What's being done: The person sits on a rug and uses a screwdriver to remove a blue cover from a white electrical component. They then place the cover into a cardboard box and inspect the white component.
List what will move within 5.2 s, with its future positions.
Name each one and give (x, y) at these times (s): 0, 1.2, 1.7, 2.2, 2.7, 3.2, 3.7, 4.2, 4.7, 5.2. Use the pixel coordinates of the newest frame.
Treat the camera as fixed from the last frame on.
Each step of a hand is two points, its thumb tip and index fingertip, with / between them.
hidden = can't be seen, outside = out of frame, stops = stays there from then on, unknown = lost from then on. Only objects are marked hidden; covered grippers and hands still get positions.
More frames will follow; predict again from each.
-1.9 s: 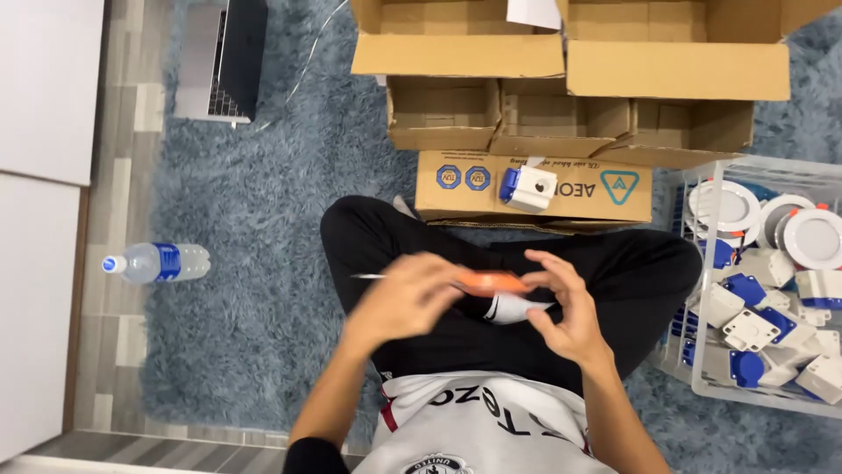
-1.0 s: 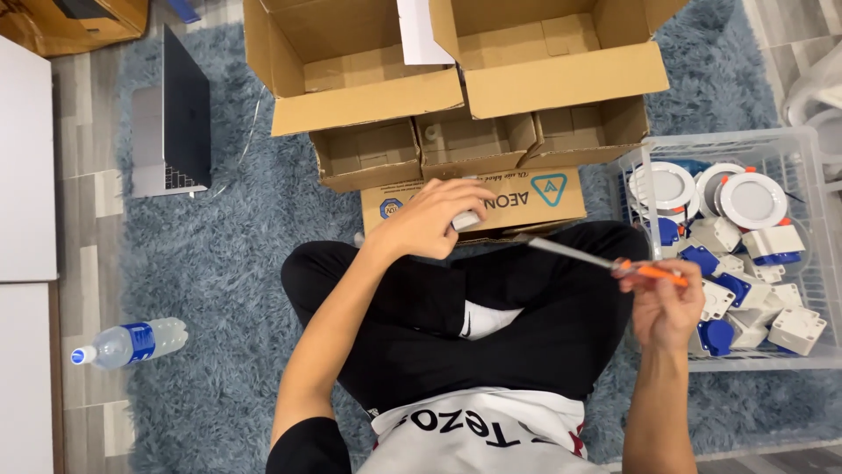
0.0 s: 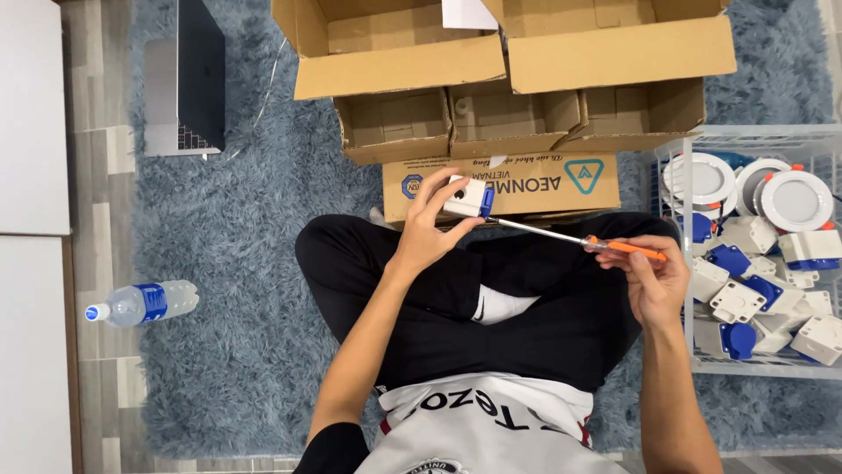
right hand: (635, 252)/(632, 244) (617, 242)/(619, 229) (622, 235)/(609, 221) (610, 248)/(619, 231) (614, 242)/(613, 229) (616, 234)/(607, 232) (600, 252)/(610, 228) (605, 249)/(614, 231) (607, 248)/(615, 232) (614, 238)/(612, 228)

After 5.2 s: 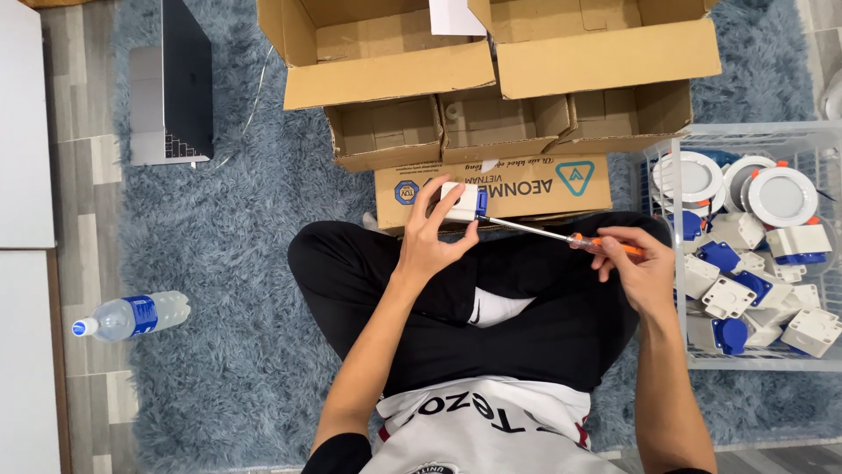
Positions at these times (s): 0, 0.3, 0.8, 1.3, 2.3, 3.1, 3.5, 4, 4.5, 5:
orange-handled screwdriver: (571, 240) (570, 236) (572, 237) (572, 235) (573, 239) (576, 233) (576, 234) (584, 234) (595, 222) (601, 220)
left hand: (474, 220)/(463, 187) (473, 219)/(463, 184) (473, 220)/(468, 183) (473, 219)/(469, 184) (473, 218)/(468, 184) (472, 219)/(467, 186) (473, 219)/(467, 186) (482, 210)/(486, 196) (410, 132)/(406, 129) (480, 217)/(469, 183)
right hand: (605, 239)/(604, 230) (597, 249)/(609, 233) (608, 235)/(608, 225) (605, 241)/(608, 222) (605, 244)/(612, 229) (607, 238)/(613, 226) (602, 249)/(614, 233) (617, 256)/(627, 245) (628, 244)/(636, 230) (655, 237)/(641, 228)

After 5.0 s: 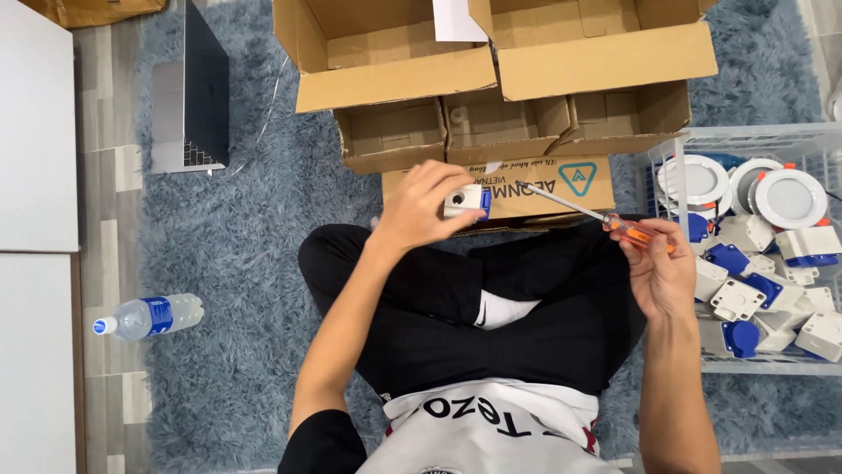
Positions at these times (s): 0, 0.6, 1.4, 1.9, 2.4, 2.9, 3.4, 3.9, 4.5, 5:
orange-handled screwdriver: (604, 219) (595, 226) (583, 226) (584, 226) (583, 226) stops
left hand: (483, 214)/(472, 181) (491, 226)/(477, 189) (496, 230)/(487, 193) (497, 227)/(489, 193) stops
right hand: (657, 234)/(644, 226) (649, 233)/(649, 223) (635, 228)/(634, 225) (632, 224)/(628, 225) (635, 217)/(623, 228) (621, 223)/(614, 231) (611, 248)/(619, 232) (617, 229)/(614, 218) (615, 227)/(609, 223) (608, 235)/(609, 221)

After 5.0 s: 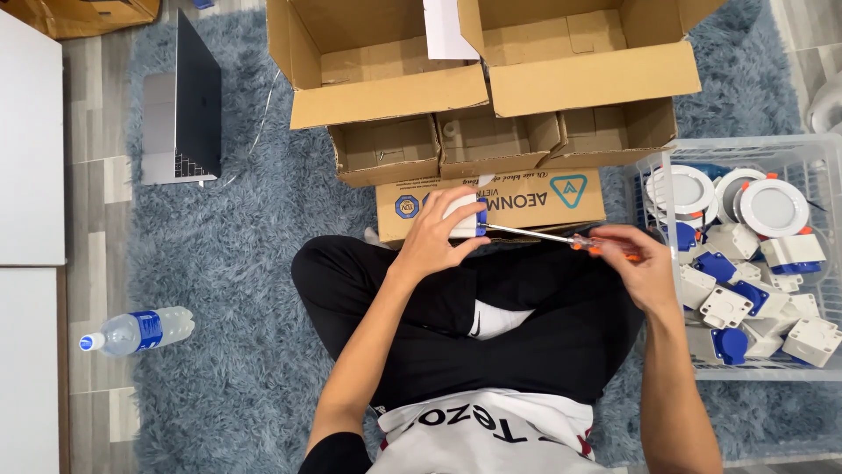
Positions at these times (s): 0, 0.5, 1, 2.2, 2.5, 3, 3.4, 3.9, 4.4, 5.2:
left hand: (489, 240)/(486, 204) (489, 239)/(490, 204) (489, 239)/(490, 204) (490, 238)/(490, 204) (489, 240)/(489, 204) (489, 239)/(489, 205) (482, 234)/(488, 207) (480, 230)/(489, 206) (479, 229)/(489, 205) (483, 222)/(490, 212)
right hand: (599, 245)/(599, 232) (597, 252)/(604, 235) (603, 248)/(603, 237) (611, 238)/(606, 231) (604, 248)/(613, 233) (609, 242)/(609, 232) (602, 249)/(608, 228) (606, 251)/(611, 234) (608, 245)/(608, 235) (616, 251)/(621, 238)

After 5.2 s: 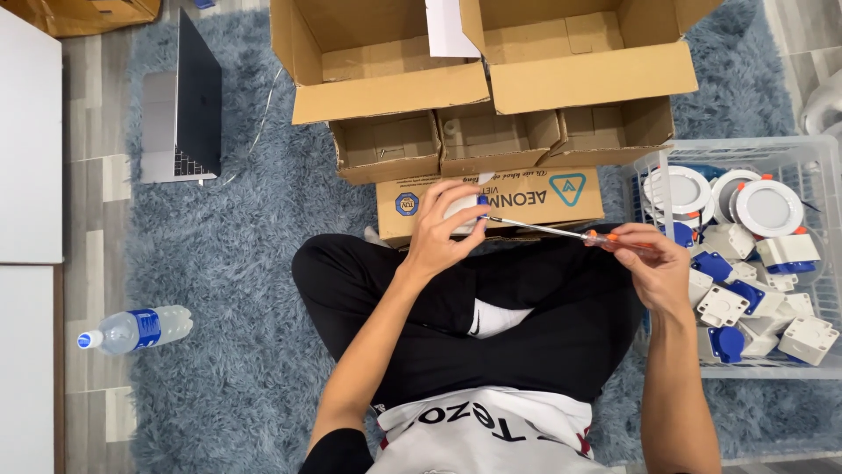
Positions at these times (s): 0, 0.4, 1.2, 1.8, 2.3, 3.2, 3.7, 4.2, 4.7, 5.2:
left hand: (484, 219)/(491, 208) (435, 169)/(438, 168) (482, 232)/(469, 186) (485, 231)/(475, 195) (484, 225)/(471, 203) (482, 223)/(488, 206) stops
right hand: (614, 249)/(620, 236) (627, 246)/(631, 235) (646, 238)/(641, 228) (644, 235)/(639, 230) (634, 235)/(630, 231) (627, 231)/(619, 223) (607, 242)/(608, 225) (616, 225)/(595, 226) (602, 243)/(606, 225) (602, 236)/(604, 218)

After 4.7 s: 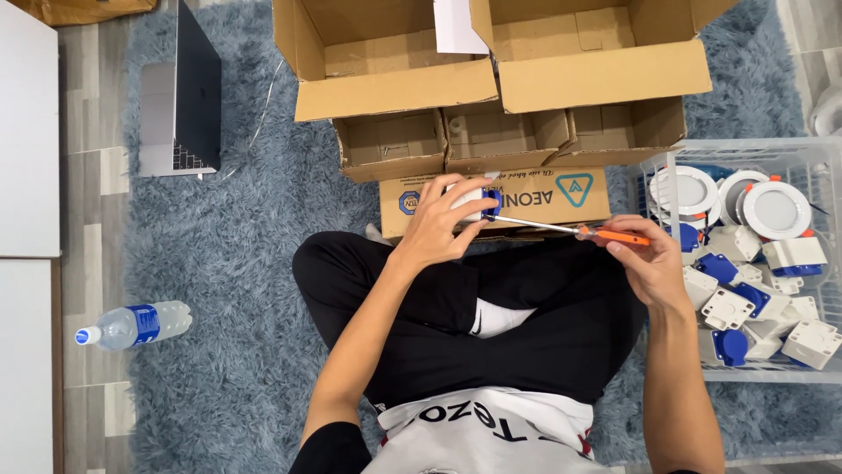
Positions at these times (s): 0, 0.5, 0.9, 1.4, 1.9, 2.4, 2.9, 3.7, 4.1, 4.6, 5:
right hand: (609, 244)/(613, 225) (609, 236)/(612, 218) (616, 227)/(604, 218) (605, 243)/(615, 222) (611, 234)/(612, 222) (619, 226)/(608, 221) (619, 227)/(607, 221) (615, 224)/(609, 218) (606, 240)/(619, 221) (615, 231)/(619, 218) (621, 224)/(608, 219)

